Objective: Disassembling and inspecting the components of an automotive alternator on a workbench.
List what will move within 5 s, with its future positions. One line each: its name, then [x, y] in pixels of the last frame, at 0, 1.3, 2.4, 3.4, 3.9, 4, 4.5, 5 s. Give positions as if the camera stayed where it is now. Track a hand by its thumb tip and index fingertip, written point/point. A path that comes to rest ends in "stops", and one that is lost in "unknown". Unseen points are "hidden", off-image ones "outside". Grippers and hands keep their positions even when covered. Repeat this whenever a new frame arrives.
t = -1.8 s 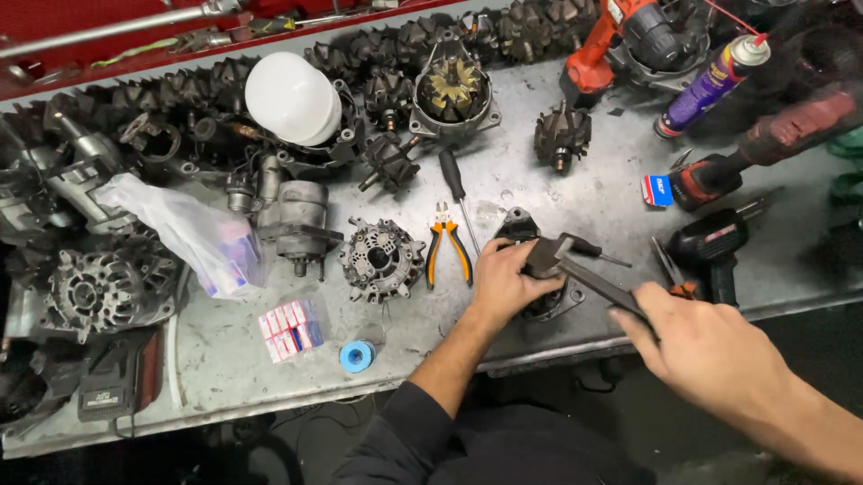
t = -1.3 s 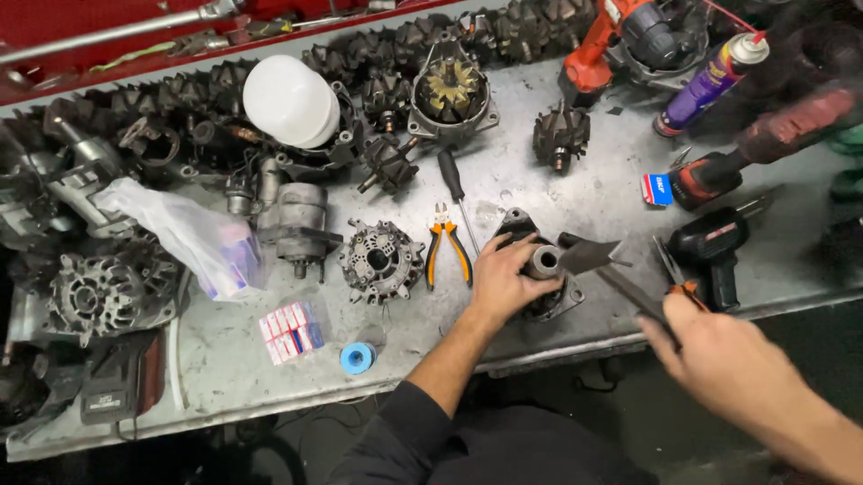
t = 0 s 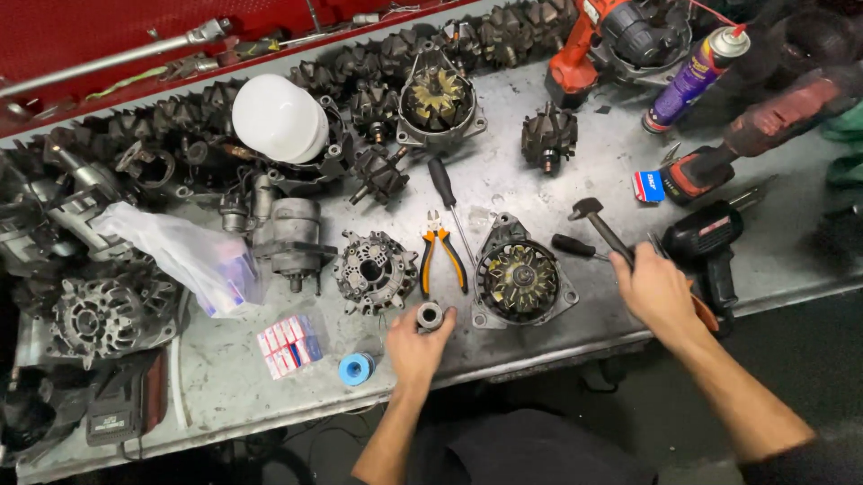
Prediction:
steel socket tube: [429, 317] [448, 344] stops
alternator front housing with rotor: [520, 278] [555, 263] [571, 260] [519, 271] [541, 266] [535, 266] [535, 266] [580, 282]
left hand: [453, 312]/[431, 309] [527, 292]/[499, 262] [556, 283]/[556, 266] [477, 271]/[481, 253] [492, 266]/[496, 239] unknown
right hand: [615, 259]/[638, 268] [638, 307]/[652, 301] [625, 400]/[627, 392] unknown

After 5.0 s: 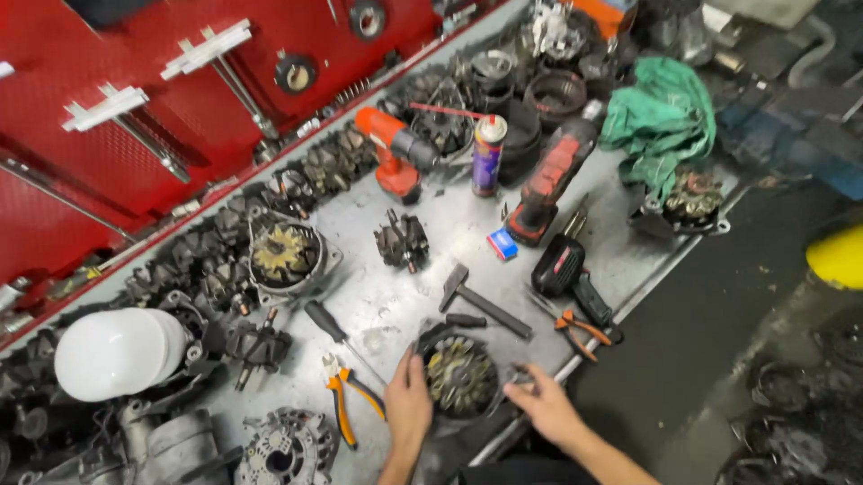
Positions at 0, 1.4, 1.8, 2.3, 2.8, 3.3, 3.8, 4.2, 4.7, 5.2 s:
alternator front housing with rotor: [458, 376] [491, 383] [491, 380] [487, 385] [496, 384] [495, 387] [492, 386] [501, 373] stops
left hand: [417, 364]/[415, 351] [462, 359]/[460, 350] [465, 359]/[463, 350] [466, 361]/[466, 350] [468, 359]/[467, 349] [466, 362]/[465, 350] [464, 364]/[464, 352] [473, 359]/[468, 340] [482, 358]/[475, 339] [495, 357]/[489, 334]
right hand: [511, 394]/[510, 374] [505, 383]/[507, 367] [506, 373]/[520, 363] [507, 389]/[499, 366] [532, 390]/[532, 383] [518, 394]/[510, 374] [518, 389]/[534, 372] [529, 348]/[557, 387] [540, 386]/[552, 369] [538, 391]/[566, 399]

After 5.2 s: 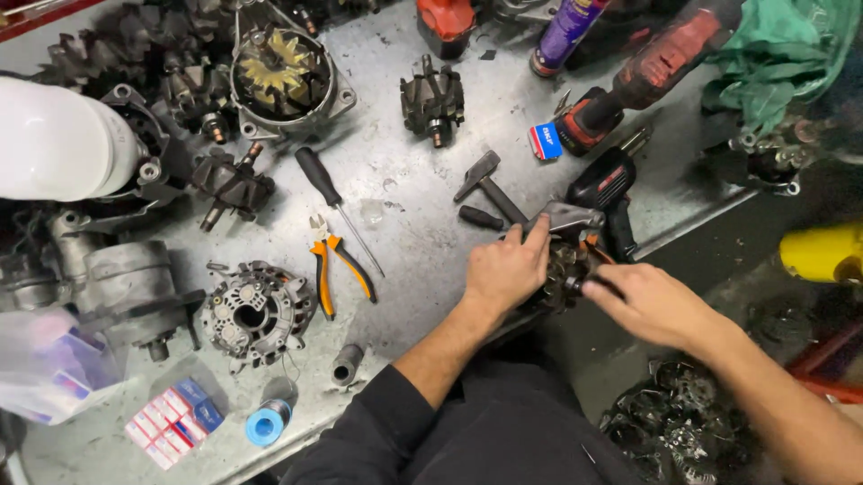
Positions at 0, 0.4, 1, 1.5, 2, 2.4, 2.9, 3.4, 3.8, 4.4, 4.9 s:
alternator front housing with rotor: [564, 260] [555, 258] [516, 261] [504, 262] [502, 262] [494, 268] stops
left hand: [544, 242]/[543, 216] [531, 236]/[530, 209] [479, 240]/[479, 216] [467, 228]/[464, 218] [448, 249]/[446, 244] [434, 248]/[424, 233] [413, 246]/[409, 227] [392, 250]/[391, 239] [324, 290]/[330, 279] outside/[70, 459] outside
right hand: [587, 286]/[608, 299] [571, 279]/[592, 275] [600, 258]/[595, 274] [551, 288]/[553, 262] [547, 301]/[553, 276] [564, 343]/[559, 329] [580, 345]/[577, 328] [608, 357]/[602, 333] [600, 364]/[601, 342] [552, 330]/[537, 311] [535, 319]/[515, 291]

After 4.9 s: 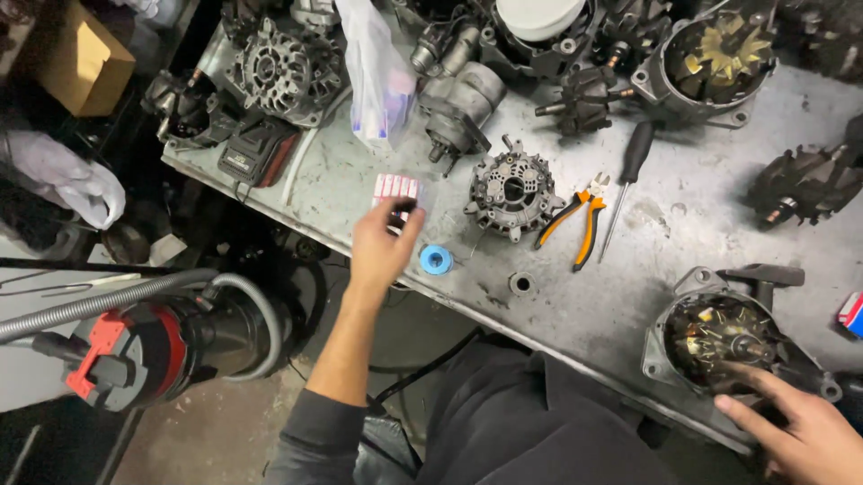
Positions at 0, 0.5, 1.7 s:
alternator rear housing with stator: [512, 193] [509, 189] [575, 199]
left hand: [421, 216]/[416, 205] [517, 193]/[470, 163] [653, 229]/[656, 193]
right hand: [733, 414]/[732, 377] [731, 442]/[740, 401] outside

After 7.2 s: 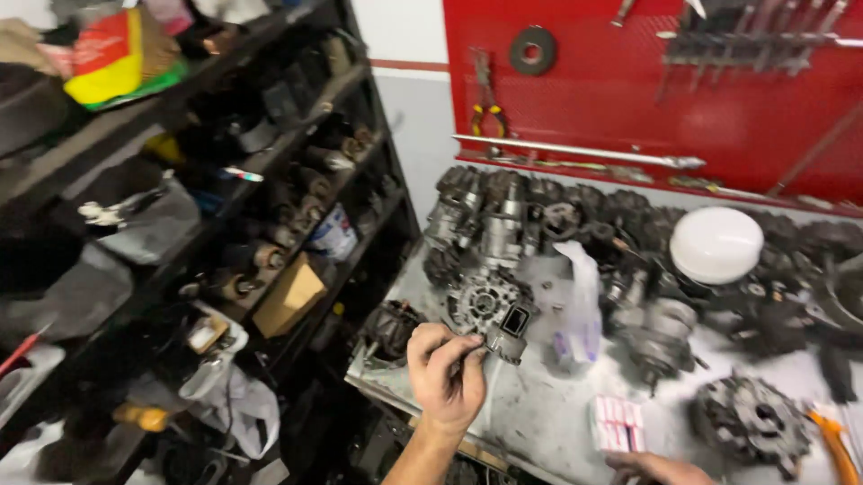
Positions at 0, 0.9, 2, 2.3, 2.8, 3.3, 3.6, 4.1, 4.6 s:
alternator rear housing with stator: [750, 424] [750, 424] [750, 424] [750, 424] [750, 424] [750, 424] [745, 435] [734, 439] outside
black voltage regulator with connector: [504, 334] outside outside outside hidden outside outside outside outside
left hand: [478, 347]/[475, 339] outside outside outside outside outside outside/[825, 414] [814, 459]/[763, 392] outside
right hand: [638, 483]/[612, 465] outside outside unknown

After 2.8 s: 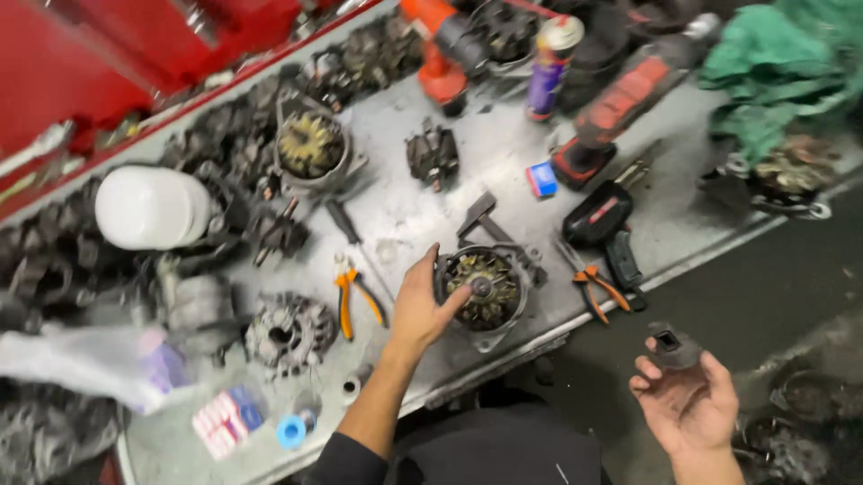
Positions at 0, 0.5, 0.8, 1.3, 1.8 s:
alternator front housing with rotor: [483, 287] [457, 302] [441, 306] stops
alternator rear housing with stator: [289, 335] [289, 335] [278, 346] [302, 333] [344, 328]
black voltage regulator with connector: [672, 349] [565, 312] [523, 328] [482, 350] [442, 360]
left hand: [467, 289]/[434, 247] [431, 347]/[403, 316] [248, 376]/[200, 365] [260, 366]/[218, 343] [224, 384]/[252, 331]
right hand: [708, 358]/[671, 333] [592, 309]/[553, 294] [546, 323]/[522, 306] [503, 353]/[484, 344] [458, 378]/[458, 344]

